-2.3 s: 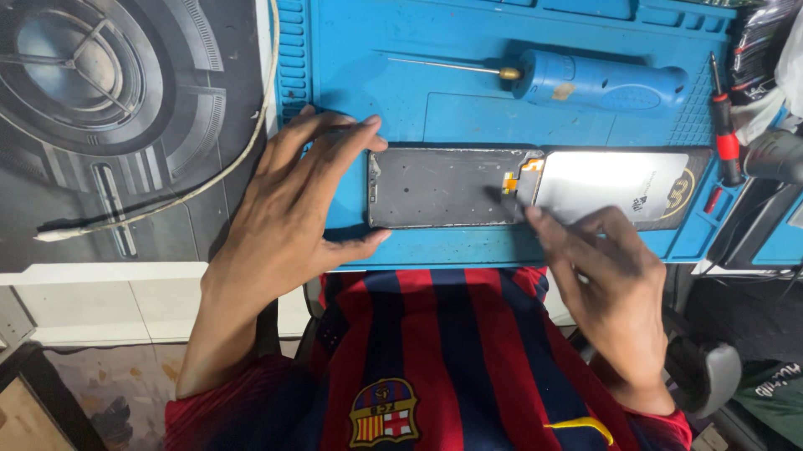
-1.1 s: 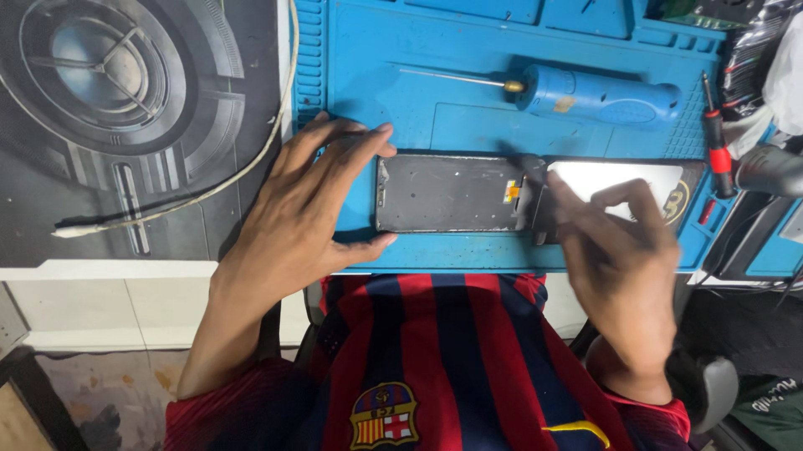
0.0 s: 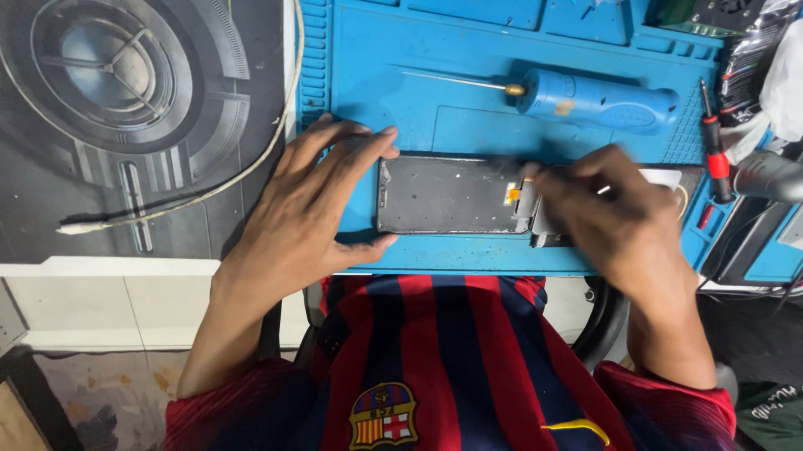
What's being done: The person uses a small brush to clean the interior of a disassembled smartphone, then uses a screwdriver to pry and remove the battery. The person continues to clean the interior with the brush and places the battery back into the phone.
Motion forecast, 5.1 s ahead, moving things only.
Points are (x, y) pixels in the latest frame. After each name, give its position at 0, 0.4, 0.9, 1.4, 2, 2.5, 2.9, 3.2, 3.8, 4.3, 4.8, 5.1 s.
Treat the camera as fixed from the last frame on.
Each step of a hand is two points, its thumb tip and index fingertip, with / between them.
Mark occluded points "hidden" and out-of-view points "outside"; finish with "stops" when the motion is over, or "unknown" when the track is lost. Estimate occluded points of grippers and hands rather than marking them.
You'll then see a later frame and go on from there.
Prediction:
small dark toothbrush-style brush: (532, 177) (494, 221) (492, 258) (502, 243) (541, 245) (560, 254) (532, 246) (510, 261) (545, 248) (510, 248) (453, 245) (497, 262)
right hand: (554, 184)/(547, 171) (513, 250)/(490, 224) (521, 279)/(499, 256) (517, 273)/(509, 242) (550, 279)/(547, 254) (561, 279)/(559, 248) (530, 285)/(523, 258) (535, 287)/(530, 264) (550, 275)/(555, 242) (512, 281)/(510, 256) (474, 278)/(466, 249) (498, 275)/(493, 249)

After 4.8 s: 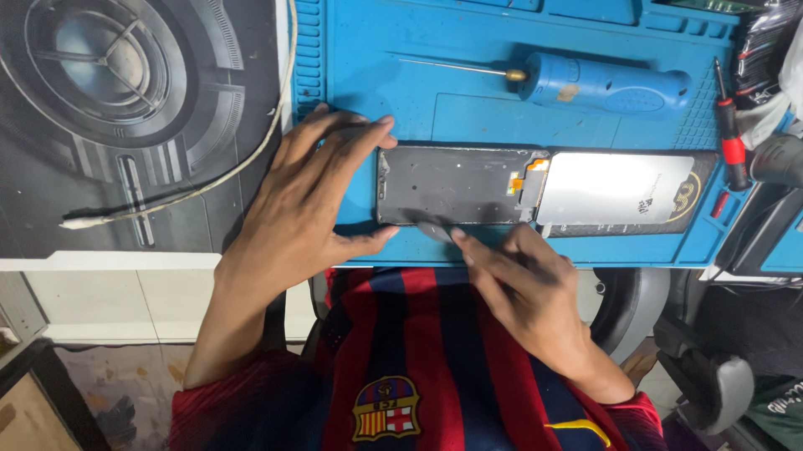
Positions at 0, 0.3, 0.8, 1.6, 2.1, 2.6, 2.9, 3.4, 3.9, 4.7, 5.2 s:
small dark toothbrush-style brush: (452, 238) (496, 254) (459, 273) (465, 223) (448, 218) (428, 236) (433, 221) (425, 244) (423, 243) (621, 215) (632, 242)
left hand: (391, 238)/(384, 124) (390, 236)/(383, 124) (390, 237)/(387, 129) (411, 275)/(404, 244) (404, 281)/(373, 263) (402, 266)/(334, 167) (409, 269)/(334, 163) (408, 271)/(334, 157) (407, 265)/(344, 159) (401, 273)/(383, 273) (432, 181)/(385, 27)
right hand: (473, 271)/(465, 242) (497, 268)/(492, 241) (490, 288)/(478, 266) (488, 246)/(477, 215) (471, 250)/(448, 216) (448, 269)/(413, 233) (455, 262)/(419, 228) (447, 269)/(408, 235) (470, 272)/(436, 236) (623, 231)/(638, 205) (624, 248)/(641, 219)

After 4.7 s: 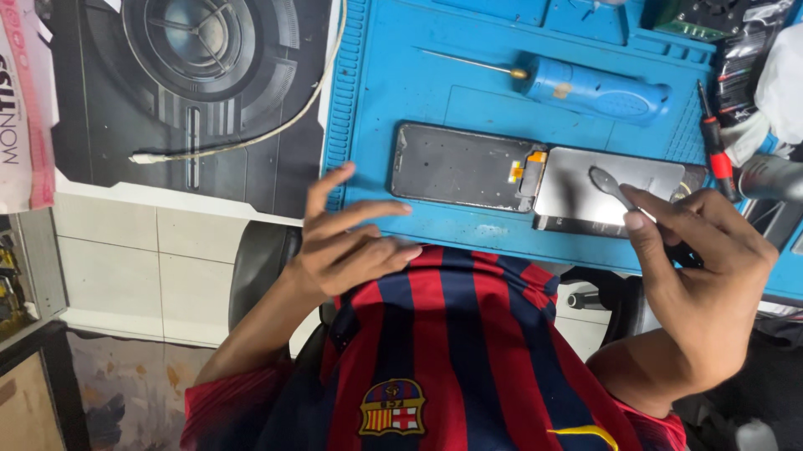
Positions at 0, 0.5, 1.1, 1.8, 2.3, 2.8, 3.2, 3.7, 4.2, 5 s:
small dark toothbrush-style brush: (629, 203) (638, 223) (649, 226) (604, 212) (595, 190) (645, 182) (670, 198) (660, 189) (654, 190) (718, 145)
left hand: (421, 241)/(405, 237) (458, 162)/(433, 16) (458, 130)/(474, 23) (508, 150)/(509, 52) (488, 138)/(521, 50) (399, 97)/(411, 24) (454, 216)/(461, 139) (458, 225)/(441, 167) (430, 221)/(400, 119) (406, 107)/(399, 105)
right hand: (630, 218)/(645, 193) (631, 229)/(647, 201) (639, 233)/(654, 203) (607, 225)/(620, 191) (597, 204)/(608, 171) (642, 196)/(659, 166) (660, 209)/(677, 182) (649, 201)/(675, 173) (656, 219)/(663, 196) (740, 166)/(751, 146)

